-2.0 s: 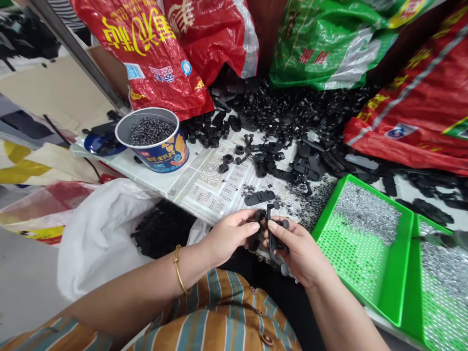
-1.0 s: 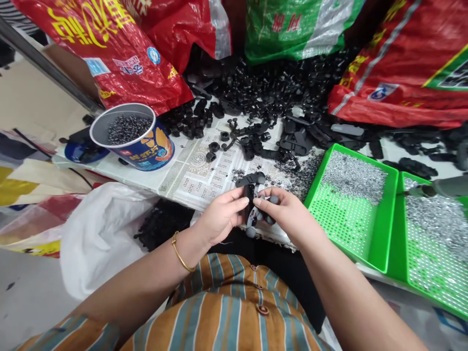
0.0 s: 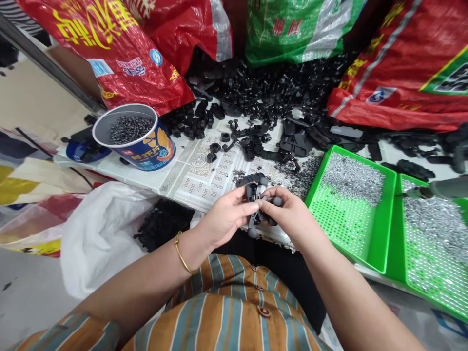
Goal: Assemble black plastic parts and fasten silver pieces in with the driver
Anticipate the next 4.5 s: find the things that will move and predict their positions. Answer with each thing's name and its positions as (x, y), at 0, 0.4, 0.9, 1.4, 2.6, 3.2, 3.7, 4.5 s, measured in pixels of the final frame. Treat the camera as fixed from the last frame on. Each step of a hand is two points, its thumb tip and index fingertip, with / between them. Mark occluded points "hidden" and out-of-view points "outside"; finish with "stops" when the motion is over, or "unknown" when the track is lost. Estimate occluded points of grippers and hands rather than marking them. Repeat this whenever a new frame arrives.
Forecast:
black plastic assembly with round knobs: (258, 208) (252, 193) (252, 193) (249, 196) (246, 204) (238, 195) (247, 200) (233, 185)
flat black plastic cover plate: (250, 179) (250, 179) (250, 179) (250, 179) (250, 179) (253, 174) (265, 185) (241, 193)
left hand: (260, 206)/(264, 188) (253, 201)/(250, 179) (253, 203)/(246, 175) (251, 203)/(238, 174) (249, 204)/(246, 185) (240, 192)/(234, 176) (251, 198)/(243, 178) (236, 185)/(229, 176)
right hand: (256, 201)/(262, 200) (264, 212)/(266, 204) (252, 211)/(258, 210) (264, 207)/(265, 201) (257, 191)/(255, 190) (258, 182)/(260, 185) (274, 178)/(276, 171) (254, 195)/(259, 196)

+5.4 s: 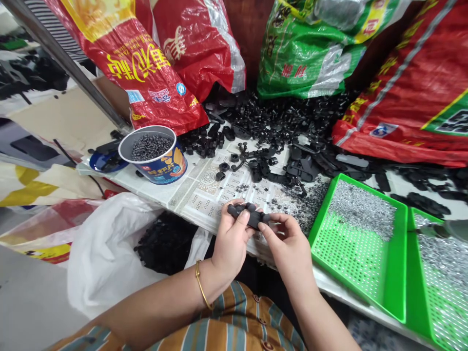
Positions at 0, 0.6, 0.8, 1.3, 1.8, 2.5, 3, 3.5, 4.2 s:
black plastic assembly with round knobs: (246, 213) (253, 214) (255, 213) (258, 237) (265, 226) (268, 228) (284, 248) (291, 244) (290, 244)
flat black plastic cover plate: (250, 217) (258, 218) (259, 217) (260, 245) (265, 232) (268, 235) (284, 254) (295, 246) (293, 244)
gray electric screwdriver: (452, 230) (452, 230) (452, 230) (452, 230) (452, 230) (452, 230) (452, 230) outside outside
left hand: (247, 212)/(242, 204) (249, 214)/(248, 205) (251, 211)/(246, 204) (265, 225)/(265, 218) (254, 233)/(251, 228) (258, 231)/(254, 236) (277, 258)/(276, 259) (296, 242)/(289, 245) (296, 240)/(289, 243)
right hand: (260, 224)/(268, 219) (273, 220)/(271, 218) (273, 221)/(271, 218) (276, 236)/(267, 214) (276, 237)/(281, 230) (286, 238)/(285, 236) (289, 254)/(293, 252) outside outside

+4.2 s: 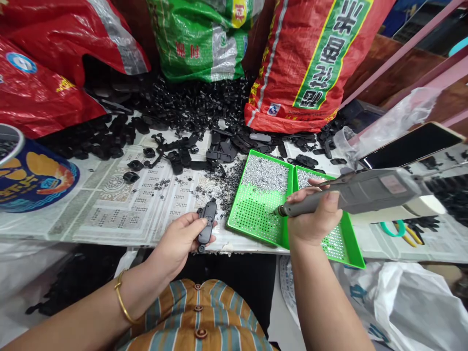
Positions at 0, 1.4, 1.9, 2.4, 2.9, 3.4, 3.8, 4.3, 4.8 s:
black plastic assembly with round knobs: (206, 223) (207, 222) (207, 221) (207, 220) (238, 244) (236, 220) (262, 256) (243, 234) (224, 225)
flat black plastic cover plate: (208, 222) (208, 221) (209, 221) (208, 220) (238, 249) (237, 223) (262, 260) (242, 240) (225, 226)
gray electric screwdriver: (355, 193) (286, 204) (250, 201) (232, 212) (329, 194) (401, 216) (348, 181) (314, 151) (393, 184)
left hand: (210, 218)/(207, 223) (210, 218)/(207, 224) (210, 219)/(207, 224) (211, 218)/(207, 224) (228, 254)/(237, 250) (239, 225)/(237, 223) (248, 264)/(251, 256) (232, 245)/(235, 237) (228, 228)/(225, 226)
right hand: (333, 192)/(314, 184) (330, 197)/(282, 182) (288, 192)/(255, 182) (276, 208)/(245, 191) (405, 189)/(315, 172) (401, 211)/(344, 189) (335, 191)/(295, 174) (274, 191)/(271, 182) (334, 191)/(337, 170)

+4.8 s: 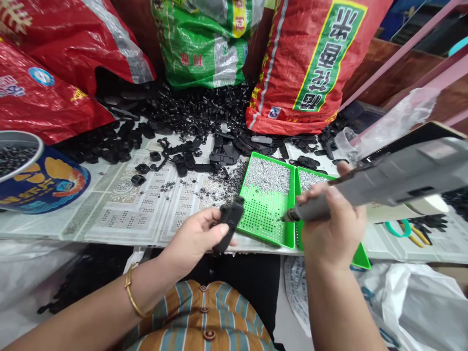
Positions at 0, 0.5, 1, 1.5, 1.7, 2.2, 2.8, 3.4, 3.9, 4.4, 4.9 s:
black plastic assembly with round knobs: (228, 224) (214, 223) (215, 222) (216, 223) (217, 222) (216, 222) (216, 221) (217, 221) (216, 221) (216, 226) (215, 235)
flat black plastic cover plate: (229, 225) (216, 222) (216, 222) (217, 222) (219, 221) (217, 222) (217, 220) (217, 221) (216, 221) (217, 227) (216, 235)
gray electric screwdriver: (384, 180) (350, 191) (346, 194) (344, 193) (332, 202) (293, 194) (275, 201) (272, 202) (261, 210) (309, 195) (346, 202)
left hand: (232, 228)/(229, 226) (216, 219)/(214, 223) (218, 217)/(216, 221) (219, 218)/(217, 221) (220, 218)/(217, 222) (219, 218)/(216, 222) (219, 219)/(216, 222) (219, 220)/(217, 222) (218, 221)/(217, 223) (220, 224)/(216, 220) (222, 220)/(220, 217)
right hand: (333, 189)/(335, 170) (329, 194)/(310, 184) (325, 196)/(307, 185) (329, 196)/(307, 185) (345, 198)/(308, 184) (292, 192)/(261, 181) (265, 205)/(243, 200) (273, 203)/(246, 187) (250, 218)/(231, 208) (308, 189)/(294, 164) (326, 204)/(301, 189)

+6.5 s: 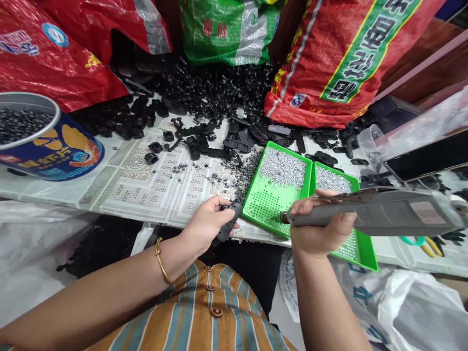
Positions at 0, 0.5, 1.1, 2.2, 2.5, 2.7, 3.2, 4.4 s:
black plastic assembly with round knobs: (227, 221) (229, 219) (228, 218) (228, 218) (232, 213) (262, 230) (243, 218) (226, 220)
flat black plastic cover plate: (228, 222) (229, 220) (229, 219) (229, 220) (233, 215) (260, 233) (244, 219) (227, 221)
gray electric screwdriver: (373, 213) (343, 199) (327, 192) (328, 195) (353, 192) (398, 192) (432, 218) (398, 206)
left hand: (237, 211)/(232, 207) (236, 213)/(232, 206) (235, 213)/(232, 205) (236, 212)/(233, 205) (236, 219)/(237, 211) (254, 235)/(268, 232) (259, 211)/(255, 204) (235, 208)/(230, 205)
right hand: (352, 212)/(322, 194) (372, 200)/(311, 176) (349, 189)/(296, 170) (345, 195)/(294, 175) (425, 200)/(340, 168) outside/(380, 163) (435, 222)/(372, 190) (384, 206)/(344, 186)

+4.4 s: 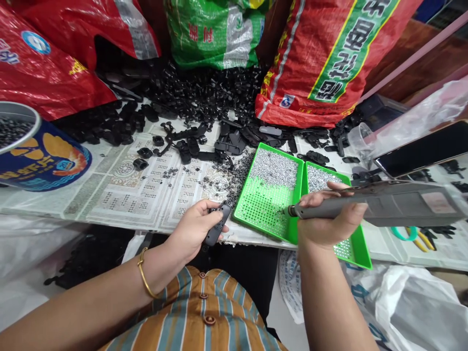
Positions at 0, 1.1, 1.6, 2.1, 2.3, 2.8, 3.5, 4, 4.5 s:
black plastic assembly with round knobs: (216, 224) (217, 221) (217, 219) (228, 200) (242, 196) (252, 194) (238, 205) (242, 210) (240, 213)
flat black plastic cover plate: (217, 225) (218, 223) (217, 221) (228, 204) (242, 200) (253, 197) (239, 205) (243, 212) (241, 215)
gray electric screwdriver: (380, 204) (299, 193) (285, 202) (295, 160) (317, 161) (345, 176) (388, 215) (382, 224) (333, 207)
left hand: (225, 212)/(221, 209) (226, 217)/(223, 209) (227, 216)/(223, 210) (234, 194)/(233, 181) (238, 198)/(232, 175) (238, 214)/(238, 215) (231, 213)/(227, 217) (236, 216)/(236, 220) (237, 219)/(236, 221)
right hand: (367, 204)/(330, 185) (301, 193)/(264, 180) (269, 209)/(244, 202) (248, 180)/(255, 179) (256, 177)/(267, 173) (289, 178)/(296, 175) (369, 214)/(334, 197) (465, 242)/(365, 194) (399, 213)/(310, 182)

